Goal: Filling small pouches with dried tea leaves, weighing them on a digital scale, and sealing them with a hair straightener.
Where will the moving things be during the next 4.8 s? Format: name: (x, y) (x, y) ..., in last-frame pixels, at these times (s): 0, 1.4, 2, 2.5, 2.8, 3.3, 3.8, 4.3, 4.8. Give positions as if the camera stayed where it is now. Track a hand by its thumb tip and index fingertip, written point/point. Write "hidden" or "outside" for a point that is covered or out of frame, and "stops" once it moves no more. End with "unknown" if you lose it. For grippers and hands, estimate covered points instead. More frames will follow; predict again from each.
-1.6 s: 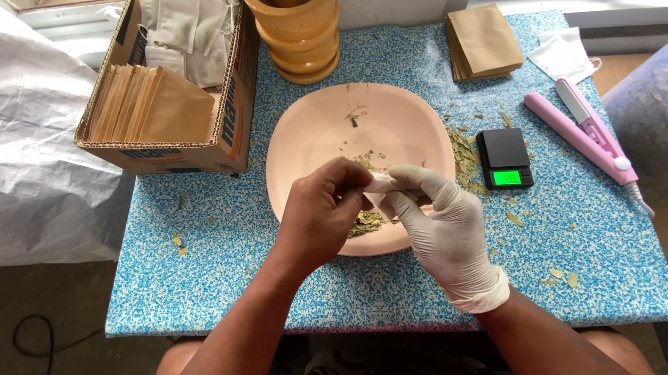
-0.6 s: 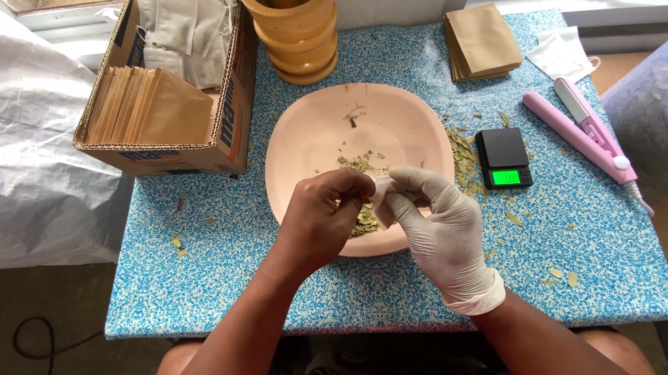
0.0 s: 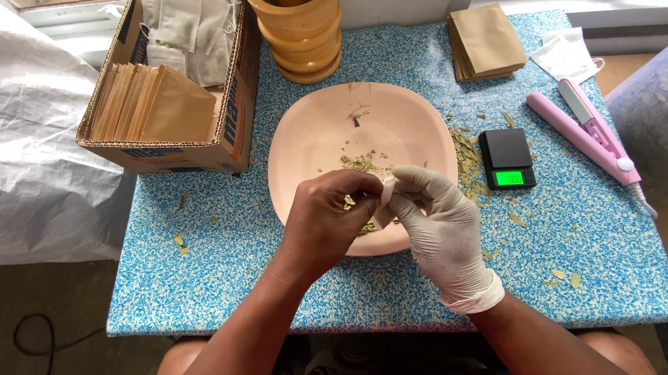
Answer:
white drawstring tea bag: (385, 201) (391, 197) (390, 199) (383, 203) (385, 202) (383, 203) (383, 200) (379, 198) (374, 189)
left hand: (377, 195)/(388, 188) (385, 196)/(383, 180) (383, 195)/(383, 180) (374, 196)/(381, 179) (371, 196)/(380, 171) (369, 195)/(377, 169) (364, 186)/(373, 173) (357, 174)/(363, 167) (335, 150)/(337, 144)

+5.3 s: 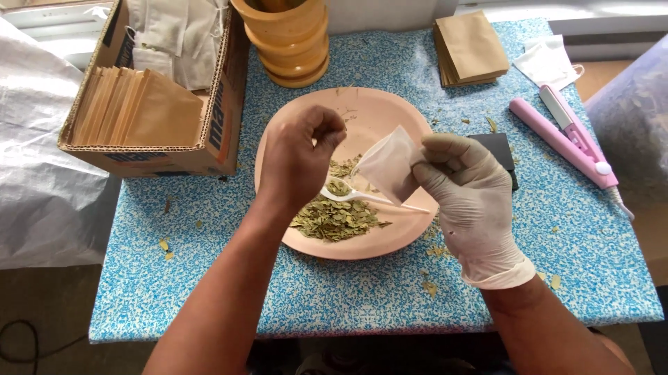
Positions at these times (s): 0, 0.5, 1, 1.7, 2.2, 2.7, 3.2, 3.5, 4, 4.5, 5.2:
white drawstring tea bag: (390, 165) (386, 169) (361, 193) (364, 200) (365, 203) (363, 209) (363, 210) (363, 213) (363, 205) (360, 207) (358, 206)
left hand: (344, 135)/(343, 131) (354, 135)/(360, 130) (322, 182)/(347, 179) (354, 192)/(352, 189) (354, 196)/(360, 193) (333, 202)/(358, 202) (337, 202)/(362, 194) (330, 201)/(360, 200) (334, 211)/(363, 193) (325, 210)/(360, 208) (328, 193)/(349, 189)
right hand: (408, 167)/(425, 140) (399, 171)/(415, 144) (372, 191)/(383, 169) (367, 193)/(373, 178) (366, 195)/(372, 172) (373, 201)/(372, 173) (369, 204)/(366, 176) (366, 202)/(367, 174) (372, 198)/(372, 173) (373, 198)/(371, 173) (368, 205)/(365, 179)

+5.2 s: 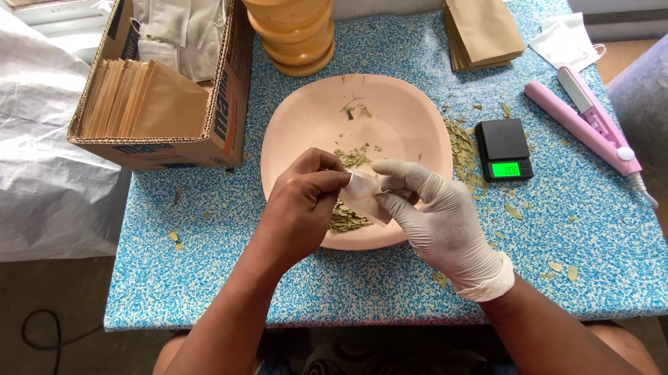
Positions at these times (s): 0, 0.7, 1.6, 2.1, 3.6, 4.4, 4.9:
white drawstring tea bag: (365, 196) (371, 202) (398, 154) (434, 131) (378, 176) (388, 164) (377, 172)
left hand: (334, 183)/(355, 179) (359, 200)/(369, 191) (308, 155)/(310, 155) (343, 86)/(344, 97) (343, 163)/(339, 155) (326, 164)/(329, 167) (343, 165)/(339, 143)
right hand: (376, 194)/(372, 168) (375, 200)/(364, 175) (419, 162)/(428, 127) (455, 138)/(472, 101) (391, 183)/(391, 157) (403, 176)/(411, 147) (393, 184)/(398, 158)

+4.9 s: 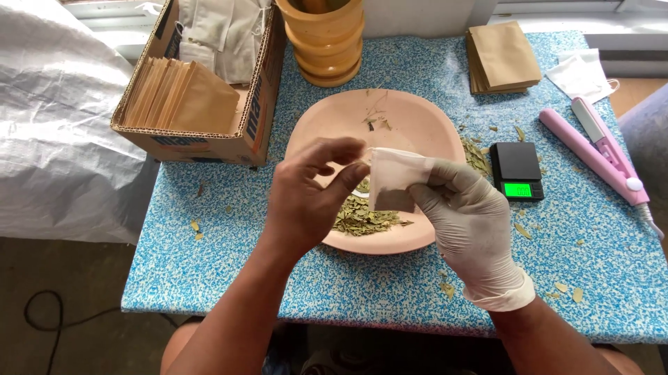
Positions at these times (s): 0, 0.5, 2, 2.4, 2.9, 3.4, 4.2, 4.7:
white drawstring tea bag: (397, 179) (394, 183) (404, 203) (403, 209) (404, 199) (400, 191) (371, 178) (386, 181)
left hand: (367, 169)/(364, 149) (371, 175)/(374, 171) (407, 205)/(393, 200) (414, 212)/(389, 193) (417, 214)/(403, 155) (395, 195)/(395, 162) (367, 173)/(367, 163) (378, 179)/(377, 161)
right hand: (410, 192)/(417, 168) (407, 192)/(410, 169) (409, 193)/(419, 159) (410, 194)/(415, 166) (417, 189)/(429, 155) (468, 161)/(477, 124) (547, 176)/(537, 156) (451, 202)/(450, 166)

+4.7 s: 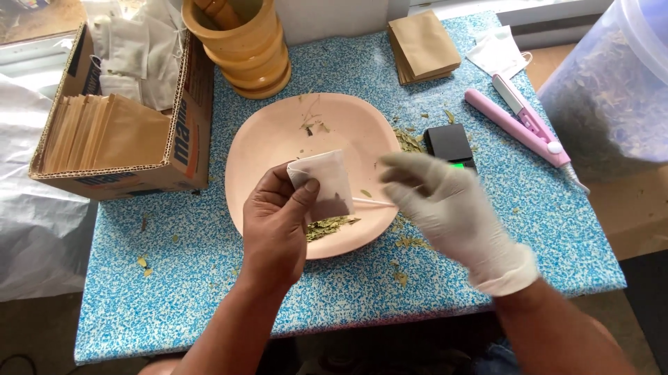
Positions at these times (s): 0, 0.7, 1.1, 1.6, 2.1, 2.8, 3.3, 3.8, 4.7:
white drawstring tea bag: (323, 184) (325, 188) (367, 149) (472, 111) (457, 129) (455, 137) stops
left hand: (313, 184)/(311, 166) (334, 194)/(313, 165) (322, 194)/(298, 141) (300, 187)/(301, 165) (299, 188)/(300, 167) stops
right hand: (384, 196)/(379, 161) (347, 209)/(346, 172) (389, 177)/(390, 134) (487, 127)/(494, 100) (469, 144)/(472, 124) (474, 146)/(479, 130) (492, 131)/(490, 125) (492, 131)/(487, 125) (490, 133)/(485, 128)

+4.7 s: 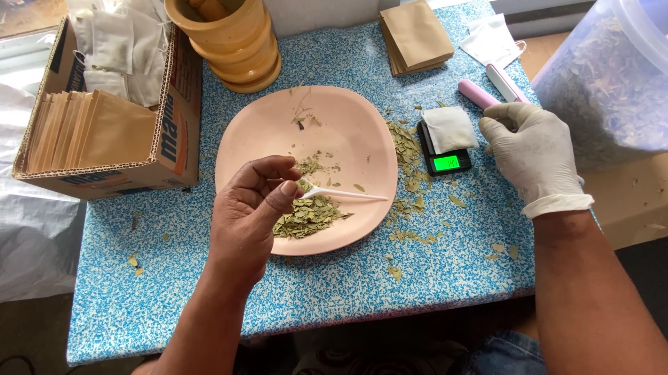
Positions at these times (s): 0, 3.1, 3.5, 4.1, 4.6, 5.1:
white drawstring tea bag: (449, 129) (452, 130) (437, 121) (354, 119) (261, 143) (263, 152)
left hand: (292, 186)/(294, 164) (148, 198)/(106, 143) (299, 164)/(264, 105) (359, 119)/(347, 107) (264, 144)/(263, 133) (267, 155)/(262, 138)
right hand: (483, 123)/(477, 118) (466, 130)/(472, 117) (453, 122)/(460, 88) (377, 130)/(385, 98) (472, 142)/(465, 120) (471, 151)/(457, 129)

